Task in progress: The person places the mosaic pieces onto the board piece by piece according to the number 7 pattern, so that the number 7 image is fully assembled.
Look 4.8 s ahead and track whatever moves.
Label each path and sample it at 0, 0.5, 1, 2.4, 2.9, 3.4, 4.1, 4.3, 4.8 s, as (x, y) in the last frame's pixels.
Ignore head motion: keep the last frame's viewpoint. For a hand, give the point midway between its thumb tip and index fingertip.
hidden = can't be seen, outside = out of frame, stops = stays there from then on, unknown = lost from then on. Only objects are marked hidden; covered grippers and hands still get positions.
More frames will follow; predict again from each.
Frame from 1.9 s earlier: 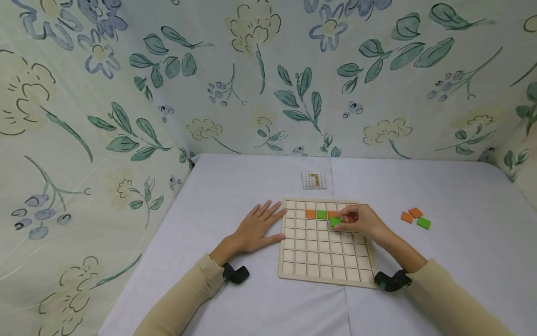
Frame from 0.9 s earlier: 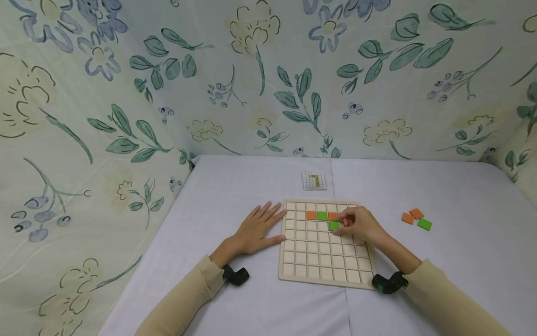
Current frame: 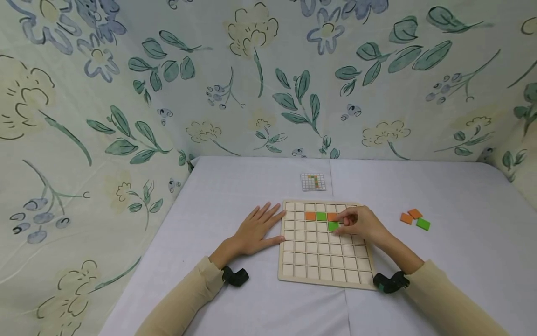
right hand: (339, 227) (354, 218) (380, 212) (415, 218) stops

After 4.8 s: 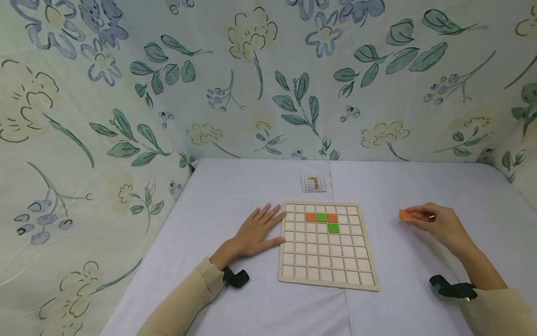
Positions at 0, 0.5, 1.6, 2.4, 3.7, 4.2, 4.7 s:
orange square mosaic tile: (404, 215) (390, 216) (352, 228) (337, 238) stops
right hand: (413, 217) (398, 219) (357, 230) (341, 239) stops

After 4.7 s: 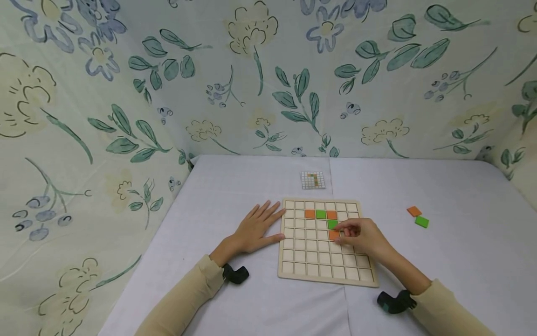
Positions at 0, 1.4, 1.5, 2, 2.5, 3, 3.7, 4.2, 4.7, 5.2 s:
green square mosaic tile: (422, 221) (422, 221) (422, 221) (421, 220) (422, 220) (421, 221) (422, 220) (420, 219) (404, 217) (387, 222)
right hand: (340, 236) (414, 220) (420, 220) (428, 221) (430, 222) (430, 224) (431, 223) (428, 220) (412, 218) (393, 224)

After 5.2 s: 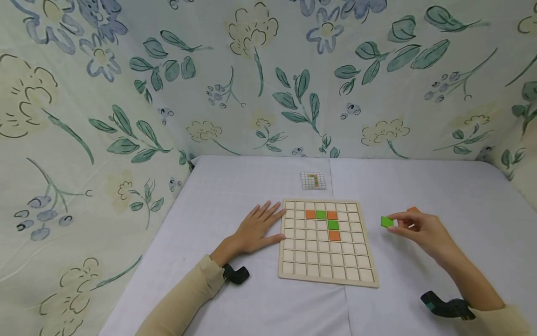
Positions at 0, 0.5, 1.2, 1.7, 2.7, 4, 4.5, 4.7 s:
green square mosaic tile: (387, 222) (363, 231) (344, 241) (338, 245) stops
right hand: (393, 224) (369, 233) (349, 243) (342, 246) (341, 249) (365, 231) (391, 219) (400, 215)

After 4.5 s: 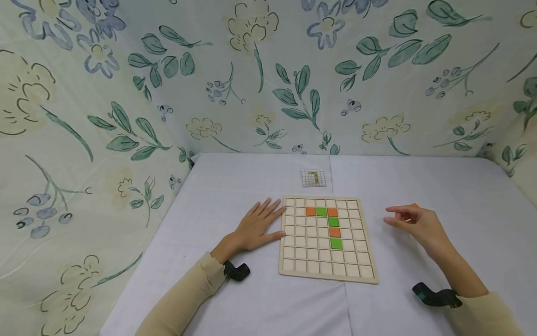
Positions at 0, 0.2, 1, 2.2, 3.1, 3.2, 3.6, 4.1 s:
orange square mosaic tile: (415, 206) (414, 207) (414, 208) (413, 208) (397, 210) (391, 213) (364, 231) hidden
right hand: (392, 215) (400, 212) (419, 209) (422, 213) (405, 212) (399, 215) (370, 233) unknown

